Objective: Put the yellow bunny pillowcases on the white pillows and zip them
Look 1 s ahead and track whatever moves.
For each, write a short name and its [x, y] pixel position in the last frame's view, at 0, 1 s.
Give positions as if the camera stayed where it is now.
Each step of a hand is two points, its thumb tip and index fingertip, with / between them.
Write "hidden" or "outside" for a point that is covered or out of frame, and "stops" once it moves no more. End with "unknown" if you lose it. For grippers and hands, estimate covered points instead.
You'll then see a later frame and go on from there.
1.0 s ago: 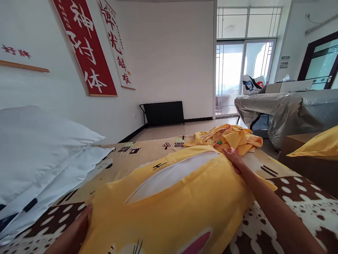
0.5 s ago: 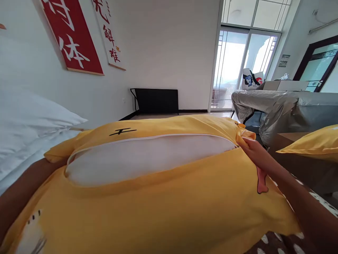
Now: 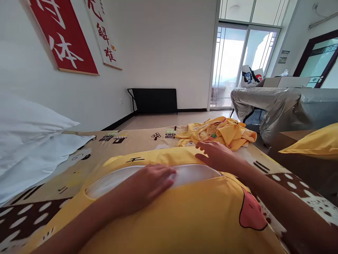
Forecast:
yellow bunny pillowcase: [169, 208] [150, 161]
white pillow: [182, 175] [175, 177]
left hand: [171, 182]/[176, 178] [211, 182]/[208, 189]
right hand: [197, 155]/[197, 150] [206, 163]/[194, 157]

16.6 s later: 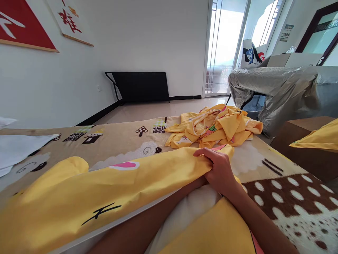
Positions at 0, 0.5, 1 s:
yellow bunny pillowcase: [127, 194] [118, 191] [105, 209]
right hand: [209, 171]/[194, 159] [224, 159]/[212, 145] [243, 169]/[228, 151]

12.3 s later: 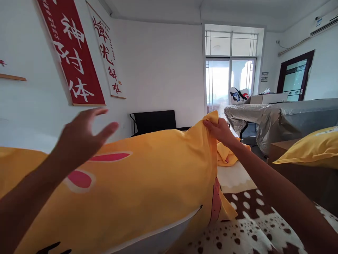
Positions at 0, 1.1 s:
yellow bunny pillowcase: [132, 190] [155, 178]
white pillow: [156, 238] [153, 219]
right hand: [204, 122]/[206, 128] [216, 179]/[213, 184]

